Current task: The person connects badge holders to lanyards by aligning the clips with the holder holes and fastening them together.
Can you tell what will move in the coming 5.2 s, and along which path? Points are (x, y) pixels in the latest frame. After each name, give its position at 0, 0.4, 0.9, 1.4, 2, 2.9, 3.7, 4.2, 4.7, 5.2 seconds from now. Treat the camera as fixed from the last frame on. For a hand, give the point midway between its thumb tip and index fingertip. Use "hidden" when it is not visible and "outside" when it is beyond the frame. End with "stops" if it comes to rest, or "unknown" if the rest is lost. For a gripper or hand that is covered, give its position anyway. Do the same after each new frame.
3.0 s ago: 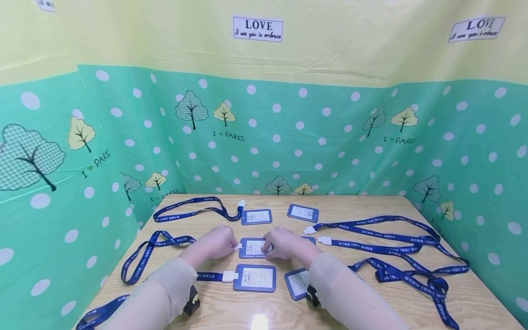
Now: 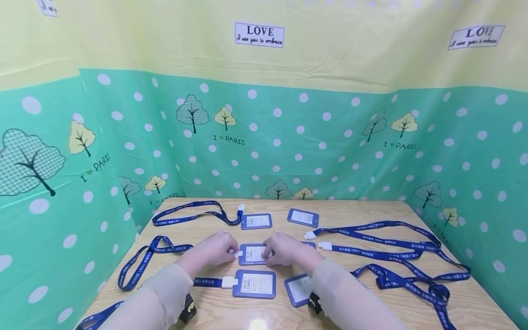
left hand: (234, 259) (234, 254) (233, 229) (235, 203) (234, 187) (239, 209) (232, 226) (221, 234) (223, 224) (230, 222)
right hand: (260, 265) (258, 259) (260, 233) (265, 205) (273, 186) (275, 205) (272, 210) (262, 222) (261, 219) (268, 215)

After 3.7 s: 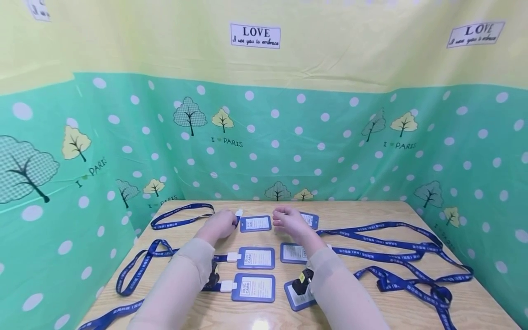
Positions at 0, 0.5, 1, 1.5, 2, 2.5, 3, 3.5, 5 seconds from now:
left hand: (231, 229) (219, 237) (222, 227) (228, 225) (227, 231) (222, 236) stops
right hand: (271, 212) (260, 225) (260, 221) (266, 217) (265, 220) (253, 227) (256, 224) (256, 208) (255, 237)

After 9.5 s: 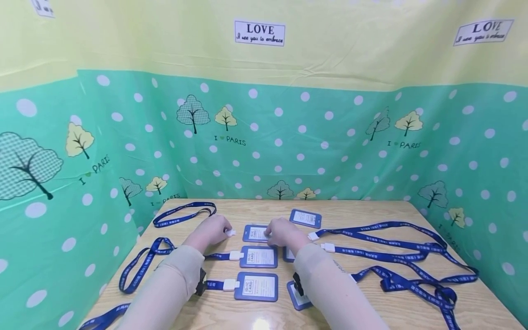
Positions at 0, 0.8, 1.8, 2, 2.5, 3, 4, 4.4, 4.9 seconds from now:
left hand: (226, 236) (233, 235) stops

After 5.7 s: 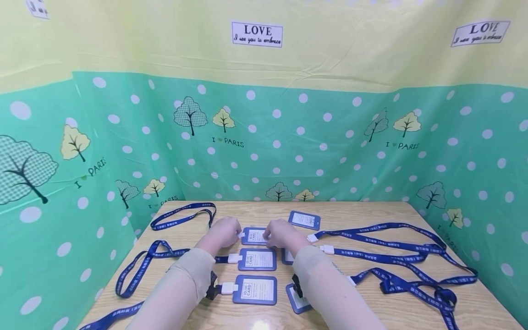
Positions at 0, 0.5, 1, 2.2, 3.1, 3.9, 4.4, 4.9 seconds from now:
left hand: (235, 239) (235, 239) (237, 238) (237, 237) (252, 213) (270, 211) (285, 221) (295, 230)
right hand: (261, 244) (261, 245) (262, 245) (261, 242) (271, 217) (295, 213) (308, 217) (320, 224)

